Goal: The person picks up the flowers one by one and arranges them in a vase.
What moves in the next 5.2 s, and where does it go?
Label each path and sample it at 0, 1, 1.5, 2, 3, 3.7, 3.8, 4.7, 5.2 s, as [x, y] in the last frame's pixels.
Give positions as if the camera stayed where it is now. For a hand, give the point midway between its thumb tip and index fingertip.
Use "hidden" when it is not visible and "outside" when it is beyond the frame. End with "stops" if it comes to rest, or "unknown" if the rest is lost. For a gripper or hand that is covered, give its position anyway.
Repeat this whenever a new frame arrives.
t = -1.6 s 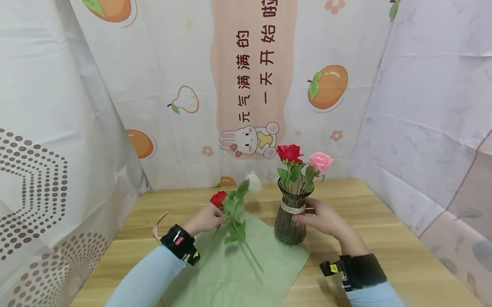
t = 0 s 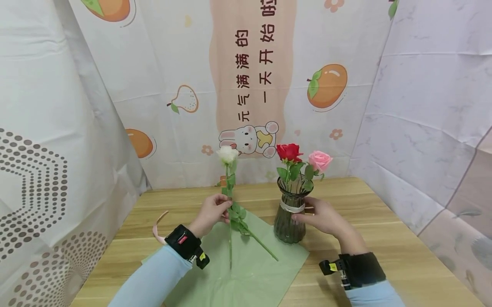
white rose: [230, 189] [218, 150] [208, 142] [222, 139] [279, 154] [299, 167] [301, 168] [297, 170] [297, 170]
left hand: [235, 204] [232, 167] [226, 153] [243, 151] [285, 174] [293, 191] [294, 192] [271, 171] [249, 189]

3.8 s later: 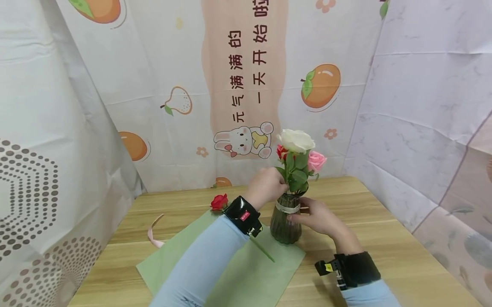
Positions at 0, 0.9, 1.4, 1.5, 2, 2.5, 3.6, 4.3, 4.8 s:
red rose: [251, 238] [251, 238] [251, 238] [251, 238] [251, 238] [237, 225] [233, 222] [225, 208] [222, 201]
left hand: [289, 192] [266, 172] [244, 190] [244, 196] [237, 219] [240, 227] [238, 218] [231, 200] [228, 193]

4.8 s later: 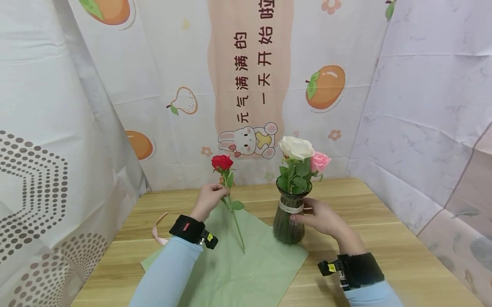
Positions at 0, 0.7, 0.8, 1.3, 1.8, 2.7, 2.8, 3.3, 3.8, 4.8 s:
red rose: [230, 198] [226, 183] [225, 179] [222, 165] [221, 156] [251, 159] [255, 161] [272, 164] [280, 168] [285, 178]
left hand: [232, 193] [228, 177] [226, 174] [221, 161] [221, 154] [255, 158] [259, 160] [277, 168] [286, 178] [291, 186]

